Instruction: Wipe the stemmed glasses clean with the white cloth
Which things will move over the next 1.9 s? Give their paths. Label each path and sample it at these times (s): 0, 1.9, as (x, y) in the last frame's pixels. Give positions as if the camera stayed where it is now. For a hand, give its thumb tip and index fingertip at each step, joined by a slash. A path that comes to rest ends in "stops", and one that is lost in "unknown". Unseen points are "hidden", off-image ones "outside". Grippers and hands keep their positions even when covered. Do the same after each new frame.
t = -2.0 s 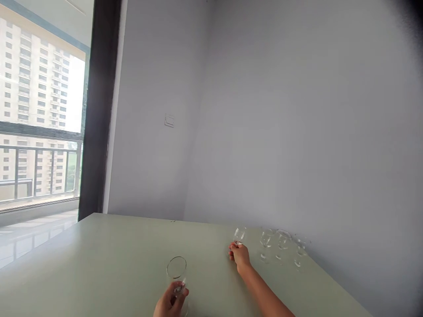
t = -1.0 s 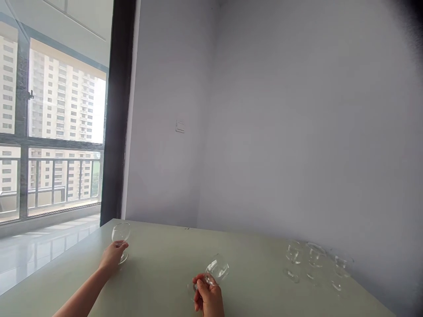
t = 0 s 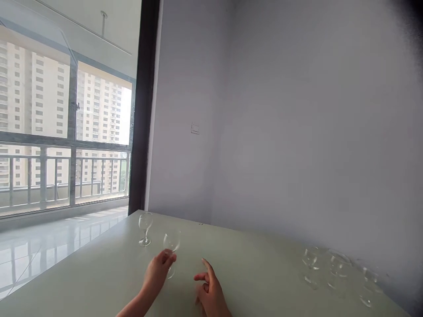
clear stemmed glass: (171, 249) (135, 238)
clear stemmed glass: (310, 264) (248, 256)
left hand: (175, 256)/(173, 259) (211, 290)/(210, 278)
right hand: (198, 286)/(203, 260) (244, 266)/(242, 253)

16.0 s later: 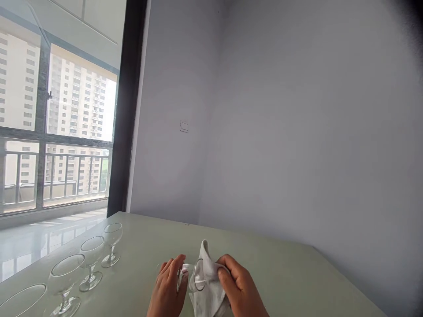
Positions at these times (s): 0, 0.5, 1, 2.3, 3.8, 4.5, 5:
clear stemmed glass: (192, 275) (189, 278) (202, 281) (205, 279) (207, 277) (213, 291) (207, 266)
white cloth: (208, 284) (201, 285) (203, 289) (208, 285) (208, 284) (226, 279) (201, 281)
left hand: (183, 272)/(185, 260) (178, 279)/(186, 263) (183, 281)/(198, 265) (195, 287)/(200, 278) (193, 284)/(201, 266) (205, 296)/(213, 301) (203, 285)/(206, 306)
right hand: (215, 270)/(213, 280) (197, 300)/(190, 286) (196, 299)/(194, 300) (212, 287)/(213, 289) (212, 281)/(212, 287) (245, 288)/(227, 283) (204, 293)/(197, 271)

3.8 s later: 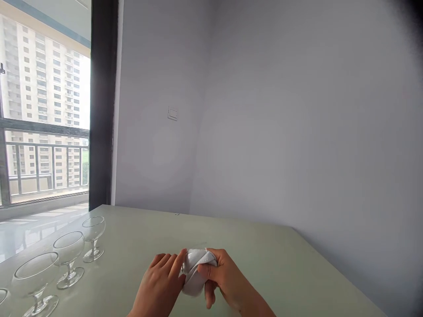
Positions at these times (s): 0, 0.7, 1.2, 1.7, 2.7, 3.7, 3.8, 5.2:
clear stemmed glass: (194, 264) (200, 277) (194, 254) (197, 267) (185, 248) (161, 243) (154, 240) (247, 235)
white cloth: (197, 269) (215, 262) (186, 267) (204, 269) (176, 281) hidden hidden (161, 299)
left hand: (181, 272)/(189, 254) (191, 283)/(201, 285) (190, 272)/(194, 290) (189, 276)/(203, 289) (167, 255)/(180, 246) (167, 255)/(161, 243) (163, 250)/(155, 240) unknown
right hand: (199, 267)/(199, 273) (231, 271)/(213, 268) (191, 280)/(184, 259) (206, 246)/(184, 273) (183, 284)/(179, 284) unknown

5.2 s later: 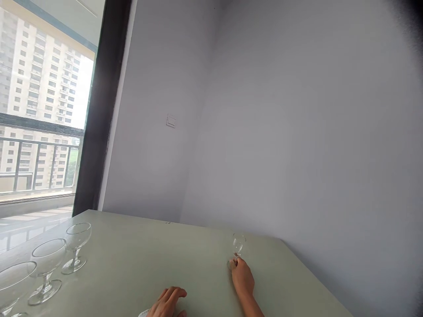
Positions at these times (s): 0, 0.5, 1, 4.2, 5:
clear stemmed glass: (77, 245) (77, 245) (77, 245) (168, 227) (190, 251)
white cloth: (144, 313) (144, 313) (144, 313) (184, 295) (199, 270)
right hand: (234, 261)/(232, 264) (237, 264)/(236, 263) (242, 257)/(245, 264) (194, 263)/(195, 277) (199, 273)/(187, 258)

